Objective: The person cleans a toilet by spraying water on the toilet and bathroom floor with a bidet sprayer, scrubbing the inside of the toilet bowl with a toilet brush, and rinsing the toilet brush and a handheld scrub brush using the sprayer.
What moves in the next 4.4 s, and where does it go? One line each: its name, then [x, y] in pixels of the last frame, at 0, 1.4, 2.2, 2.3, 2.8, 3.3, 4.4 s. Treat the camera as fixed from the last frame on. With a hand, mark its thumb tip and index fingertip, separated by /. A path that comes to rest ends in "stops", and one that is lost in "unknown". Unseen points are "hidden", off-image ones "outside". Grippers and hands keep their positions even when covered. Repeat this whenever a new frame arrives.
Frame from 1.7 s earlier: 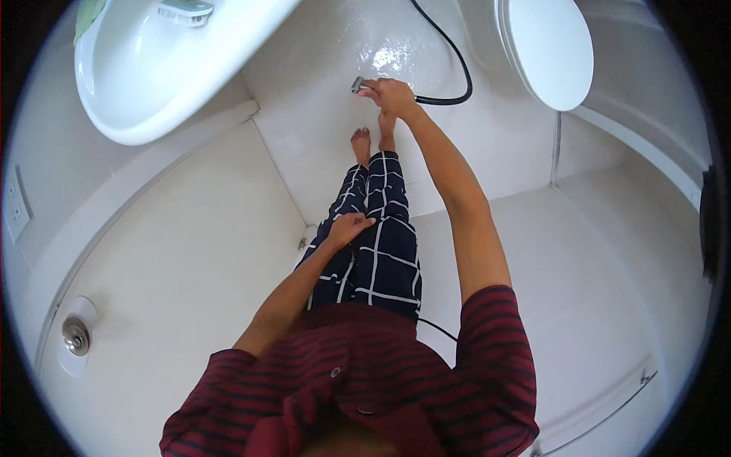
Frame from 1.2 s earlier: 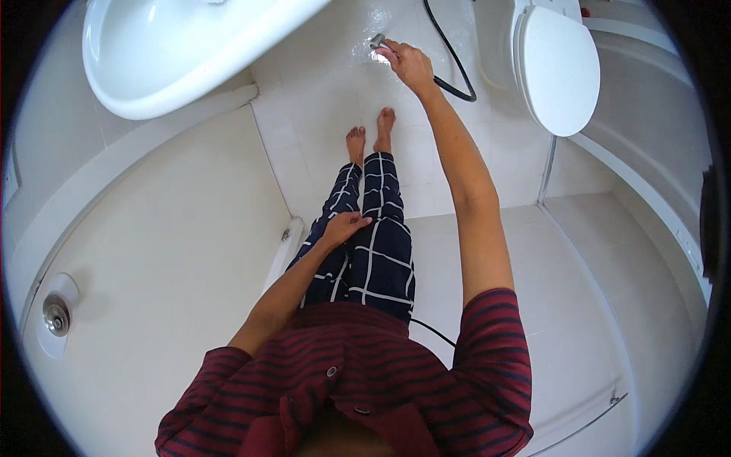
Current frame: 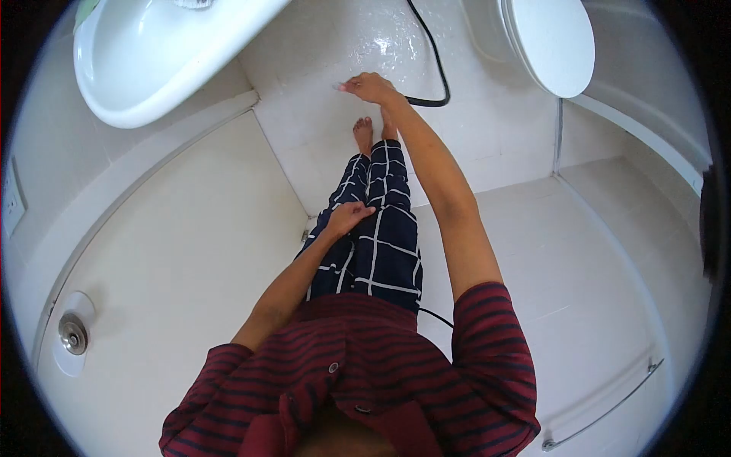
chrome bidet sprayer with black hose: [346, 87] [311, 100] [293, 111] [302, 101] [360, 52] [361, 95] [461, 248]
left hand: [373, 209]/[361, 219] [373, 210]/[359, 220] [372, 209]/[360, 218] [370, 210]/[361, 218] [373, 210]/[360, 219] [373, 210]/[360, 220] [401, 277]/[389, 265]
right hand: [340, 87]/[347, 83] [306, 109]/[309, 99] [289, 122]/[289, 108] [297, 110]/[299, 96] [349, 61]/[356, 50] [352, 102]/[358, 94] [468, 262]/[466, 246]

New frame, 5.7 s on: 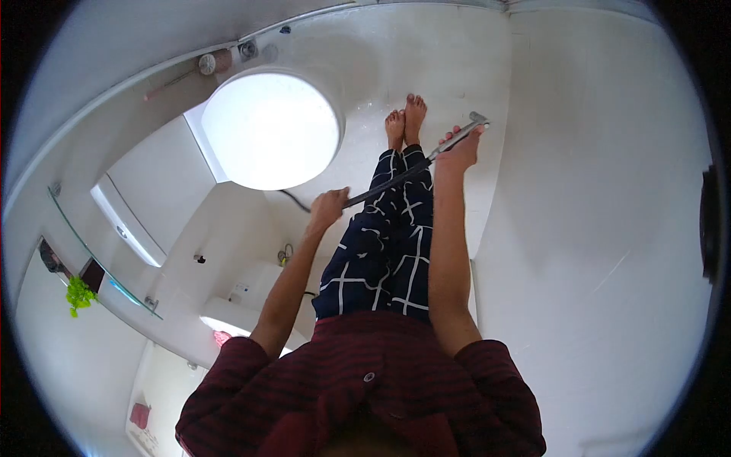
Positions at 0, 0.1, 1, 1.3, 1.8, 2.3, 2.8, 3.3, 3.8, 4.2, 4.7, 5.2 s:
chrome bidet sprayer with black hose: [461, 133] [459, 131] [498, 129] [486, 121] [452, 106] [452, 112] [433, 107] [442, 131] [432, 139] [471, 159] [372, 101] [149, 186]
left hand: [351, 190]/[346, 201] [335, 182]/[335, 197] [403, 153]/[395, 163] [399, 160]/[393, 170] [392, 140]/[393, 138] [602, 329]/[537, 324] [564, 263]/[527, 248] [446, 103]/[441, 103] [375, 83]/[380, 76] [383, 147]/[388, 142] [355, 205]/[360, 198] [247, 192]/[250, 178]
right hand: [485, 129]/[470, 125] [483, 130]/[468, 124] [508, 133]/[502, 123] [497, 125]/[490, 114] [459, 106]/[455, 97] [463, 110]/[455, 99] [442, 105]/[435, 100] [449, 130]/[442, 121] [444, 145]/[432, 141] [481, 157]/[474, 156] [374, 107]/[370, 102] [156, 195]/[155, 173]

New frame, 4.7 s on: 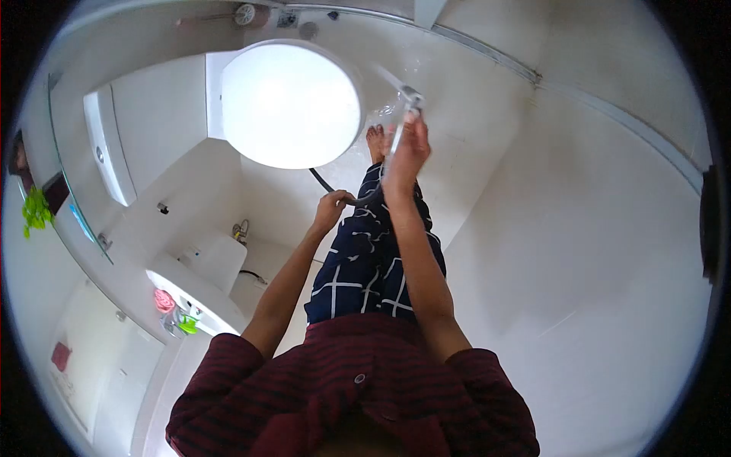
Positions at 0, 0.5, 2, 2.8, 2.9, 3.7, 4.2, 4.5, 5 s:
chrome bidet sprayer with black hose: [405, 110] [140, 122] [133, 92] [139, 85] [141, 85] [201, 154] [212, 206] [168, 239] [147, 195]
long-handled toilet brush: [210, 18] hidden [193, 47] [174, 50] [174, 50] [174, 50] [174, 50] [174, 50] [187, 48]
white toilet lid and seat: [290, 106] [290, 106] [290, 106] [290, 106] [290, 106] [301, 113] [295, 114] [209, 126] [179, 132]
left hand: [344, 202]/[350, 197] [239, 157]/[247, 143] [225, 53]/[226, 53] [191, 47]/[196, 50] [185, 53]/[193, 53] [192, 159]/[213, 152] [197, 215]/[223, 213] [157, 252]/[181, 231] [138, 210]/[158, 192]
right hand: [406, 116]/[402, 109] [145, 135]/[151, 109] [137, 97]/[138, 81] [141, 94]/[144, 77] [144, 93]/[148, 76] [319, 89]/[349, 74] [318, 84]/[334, 75] [156, 91]/[169, 73] [173, 37]/[174, 30]

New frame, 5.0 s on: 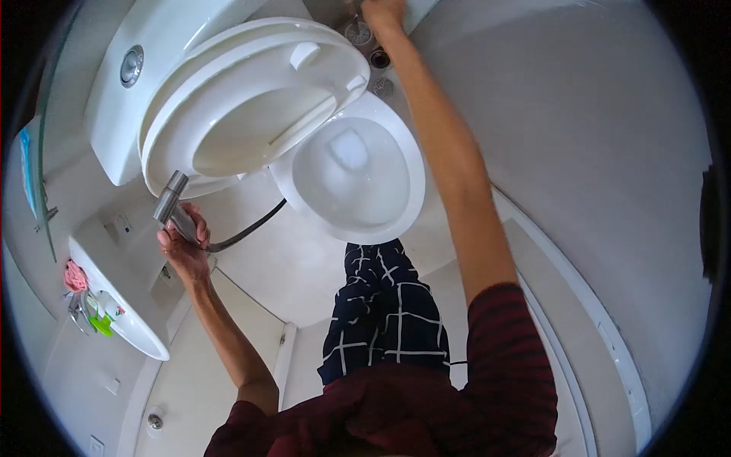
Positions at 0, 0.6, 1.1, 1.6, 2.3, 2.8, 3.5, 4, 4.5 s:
chrome bidet sprayer with black hose: [175, 206] [288, 206] [333, 194] [324, 182] [286, 198] [300, 206] [298, 190] [284, 208] [291, 201]
long-handled toilet brush: [358, 21] [368, 45] [441, 206] [339, 121] [345, 116] [374, 148] [349, 144] [364, 134] [360, 162]
left hand: [157, 233]/[191, 205] [278, 213]/[291, 216] [330, 199]/[335, 207] [320, 186]/[327, 190] [282, 207]/[291, 207] [296, 213]/[305, 212] [295, 197]/[307, 196] [280, 213]/[294, 212] [288, 206]/[300, 207]
right hand: outside [371, 31]/[378, 26] [467, 283]/[464, 271] [344, 130]/[343, 130] [368, 171]/[371, 155] [410, 147]/[410, 141] [367, 166]/[360, 150] [382, 156]/[380, 145] [385, 161]/[381, 147]

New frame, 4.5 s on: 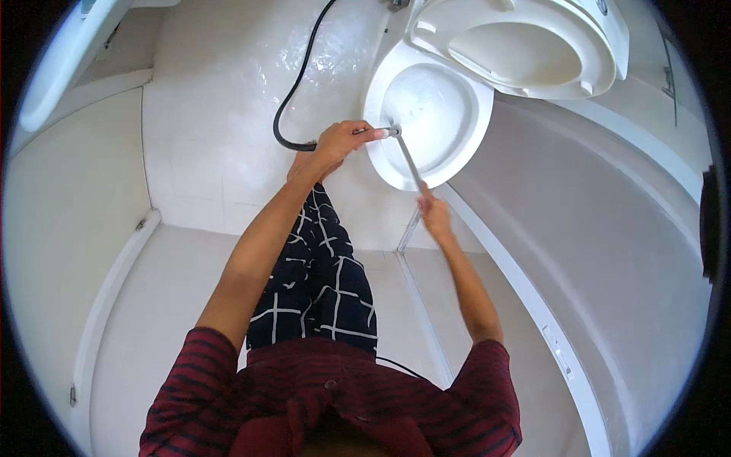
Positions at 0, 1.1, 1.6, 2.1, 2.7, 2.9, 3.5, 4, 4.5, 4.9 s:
chrome bidet sprayer with black hose: [382, 133] [401, 138] [409, 140] [428, 120] [411, 117] [407, 117] [406, 119] [401, 127] [397, 126] [379, 117]
long-handled toilet brush: [409, 160] [425, 118] [431, 119] [440, 119] [422, 173] [462, 135] [422, 134] [432, 139] [423, 123] [444, 111]
left hand: [383, 135]/[371, 142] [395, 141]/[386, 145] [406, 139]/[395, 145] [423, 121]/[410, 129] [407, 119]/[395, 128] [404, 117]/[392, 126] [403, 118]/[392, 128] [396, 128]/[385, 137] [390, 127]/[381, 134] [372, 119]/[366, 128]
right hand: [438, 184]/[441, 173] [427, 149]/[430, 137] [428, 132]/[425, 136] [429, 138]/[425, 133] [425, 208]/[433, 190] [455, 192]/[462, 173] [420, 162]/[420, 159] [434, 164]/[434, 161] [424, 157]/[426, 143] [437, 156]/[439, 138]

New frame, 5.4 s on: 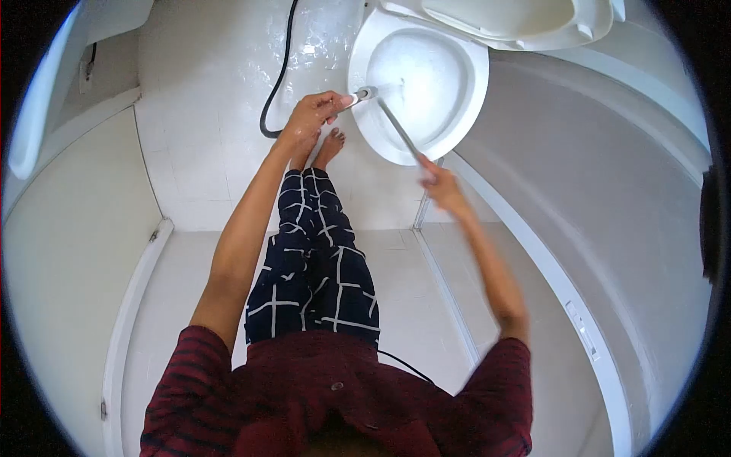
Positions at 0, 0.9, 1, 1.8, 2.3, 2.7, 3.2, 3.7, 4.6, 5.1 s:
chrome bidet sprayer with black hose: [358, 97] [407, 121] [400, 116] [366, 90] [378, 96] [381, 91] [395, 97] [403, 110] [435, 108] [434, 104]
long-handled toilet brush: [399, 129] [460, 109] [461, 108] [437, 134] [442, 90] [426, 91] [470, 88] [449, 109] [453, 163] [477, 172]
left hand: [352, 101]/[347, 113] [399, 118]/[398, 132] [395, 116]/[393, 131] [359, 90]/[359, 103] [371, 97]/[367, 110] [372, 95]/[369, 107] [387, 98]/[382, 110] [397, 110]/[387, 123] [436, 108]/[421, 119] [434, 106]/[419, 115]
right hand: [431, 164]/[429, 159] [500, 134]/[499, 129] [499, 130]/[495, 119] [469, 149]/[467, 132] [434, 129]/[433, 124] [428, 116]/[420, 115] [479, 100]/[479, 109] [447, 159]/[452, 145] [450, 229]/[456, 209] [472, 244]/[479, 223]

